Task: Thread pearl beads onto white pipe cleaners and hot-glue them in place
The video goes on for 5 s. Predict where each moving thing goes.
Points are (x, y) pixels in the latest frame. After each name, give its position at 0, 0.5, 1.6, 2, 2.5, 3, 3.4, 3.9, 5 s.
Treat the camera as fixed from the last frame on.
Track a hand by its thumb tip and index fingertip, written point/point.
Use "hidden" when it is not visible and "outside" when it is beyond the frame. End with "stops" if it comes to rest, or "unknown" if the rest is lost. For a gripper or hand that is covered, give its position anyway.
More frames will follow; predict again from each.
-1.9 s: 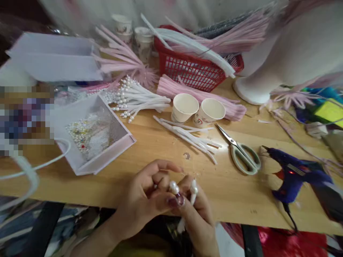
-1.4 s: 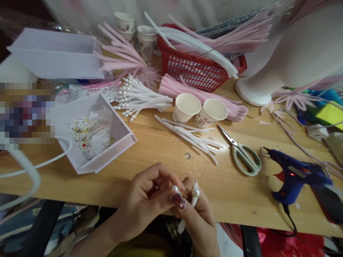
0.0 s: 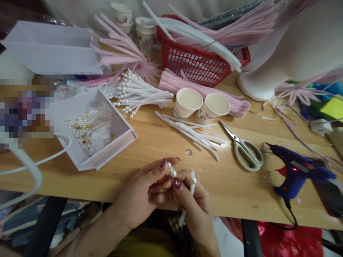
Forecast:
pair of white pipe cleaners with pearls: (189, 196) (189, 197) (192, 203) (192, 203) (189, 196) (189, 195) (184, 182) (173, 188) (171, 195)
left hand: (169, 160)/(175, 164) (170, 160)/(177, 165) (183, 199)/(194, 194) (178, 197)/(194, 193) (168, 167)/(173, 172) (168, 163)/(172, 169) (159, 151)/(158, 156) (163, 155)/(170, 161) (176, 176)/(176, 176)
right hand: (177, 179)/(165, 192) (176, 180)/(165, 191) (181, 197)/(163, 203) (181, 195)/(163, 200) (176, 183)/(161, 188) (177, 179)/(165, 190) (177, 178)/(169, 179) (174, 182)/(167, 195) (172, 185)/(172, 205)

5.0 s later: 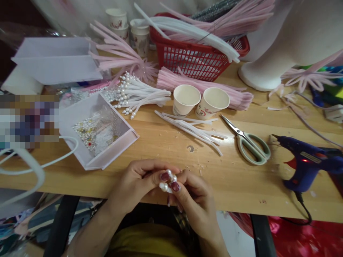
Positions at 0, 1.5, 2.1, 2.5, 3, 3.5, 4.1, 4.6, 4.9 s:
pair of white pipe cleaners with pearls: (171, 190) (170, 187) (170, 188) (168, 189) (166, 190) (167, 190) (172, 186) (170, 184) (165, 185)
left hand: (174, 171)/(176, 172) (171, 166)/(172, 171) (171, 168)/(172, 172) (170, 163)/(169, 172) (168, 169)/(167, 174) (167, 173)/(169, 176) (150, 151)/(149, 163) (169, 160)/(166, 168) (165, 164)/(163, 176)
right hand: (172, 180)/(173, 200) (172, 179)/(162, 196) (169, 178)/(163, 198) (170, 179)/(165, 174) (169, 180)/(160, 177) (171, 180)/(162, 174) (175, 173)/(169, 175) (172, 175)/(170, 172) (168, 178)/(160, 174)

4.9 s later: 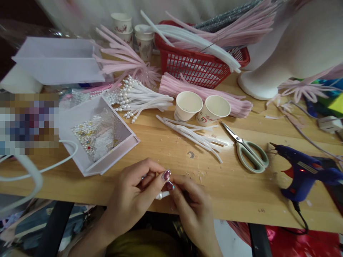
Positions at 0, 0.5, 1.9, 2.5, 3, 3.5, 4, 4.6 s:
pair of white pipe cleaners with pearls: (167, 193) (177, 192) (185, 212) (185, 225) (182, 232) (180, 225) (180, 233) (178, 226)
left hand: (167, 171)/(164, 184) (169, 171)/(173, 177) (173, 180)/(175, 179) (167, 202)/(169, 183) (169, 208)/(170, 188) (163, 188)/(161, 180) (160, 193)/(159, 174) (154, 196)/(172, 172)
right hand: (169, 186)/(161, 182) (177, 181)/(171, 187) (178, 199)/(174, 191) (169, 216)/(166, 191) (166, 226)/(167, 202) (163, 217)/(164, 195) (164, 222)/(166, 208) (173, 209)/(169, 189)

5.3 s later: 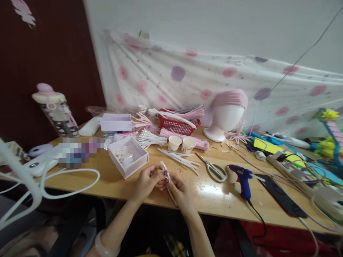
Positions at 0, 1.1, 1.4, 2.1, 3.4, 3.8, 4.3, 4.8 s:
pair of white pipe cleaners with pearls: (169, 186) (165, 172) (166, 172) (166, 172) (178, 186) (182, 187) (180, 190) (178, 187)
left hand: (167, 172)/(164, 170) (160, 159)/(153, 174) (160, 158)/(153, 170) (161, 158)/(150, 172) (164, 168)/(166, 164) (161, 166)/(162, 167) (168, 162)/(164, 173) (168, 160)/(165, 172)
right hand: (166, 179)/(161, 177) (180, 176)/(174, 174) (182, 175)/(178, 173) (183, 172)/(179, 177) (176, 174)/(172, 176) (180, 172)/(177, 180) (176, 174)/(173, 183) (173, 174)/(173, 185)

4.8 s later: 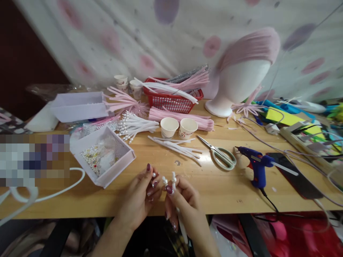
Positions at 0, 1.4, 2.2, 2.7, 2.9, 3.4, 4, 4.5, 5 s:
pair of white pipe cleaners with pearls: (175, 202) (173, 186) (175, 184) (177, 183) (171, 181) (171, 181) (174, 184) (174, 184) (170, 184)
small pearl bead: hidden hidden hidden (148, 165) (150, 167) (155, 169) (156, 173) (154, 175) (153, 177)
left hand: (157, 166)/(157, 178) (163, 167)/(163, 177) (155, 160)/(152, 164) (150, 153)/(153, 163) (150, 154)/(155, 161) (157, 158)/(155, 167) (158, 163)/(155, 172) (160, 168)/(160, 178) (152, 155)/(151, 165)
right hand: (167, 184)/(168, 195) (165, 174)/(164, 185) (169, 173)/(167, 183) (171, 173)/(168, 186) (163, 174)/(158, 183) (163, 180)/(157, 188) (163, 184)/(158, 193) (162, 187)/(164, 201) (162, 178)/(158, 190)

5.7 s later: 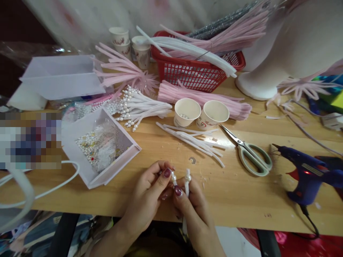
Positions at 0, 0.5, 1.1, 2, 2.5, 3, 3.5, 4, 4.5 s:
pair of white pipe cleaners with pearls: (185, 196) (186, 194) (185, 193) (178, 208) (176, 208) (175, 206) (176, 207) (176, 211) (176, 213)
small pearl bead: (173, 176) (173, 176) (171, 176) (165, 201) (163, 198) (163, 200) (164, 199) (164, 201) (164, 203)
small pearl bead: hidden hidden hidden (162, 175) (162, 175) (166, 179) (166, 180) (166, 184) (167, 186)
left hand: (173, 168)/(173, 172) (175, 170)/(175, 175) (176, 171)/(174, 174) (161, 171)/(160, 175) (166, 167)/(161, 174) (169, 170)/(164, 180) (169, 170)/(164, 178) (169, 175)/(164, 183) (168, 176)/(165, 184)
right hand: (179, 187)/(172, 194) (178, 186)/(172, 192) (179, 186)/(171, 197) (176, 199)/(175, 213) (176, 197)/(174, 212) (175, 194)/(173, 210) (174, 196)/(175, 211) (175, 200)/(176, 214) (175, 202)/(176, 216)

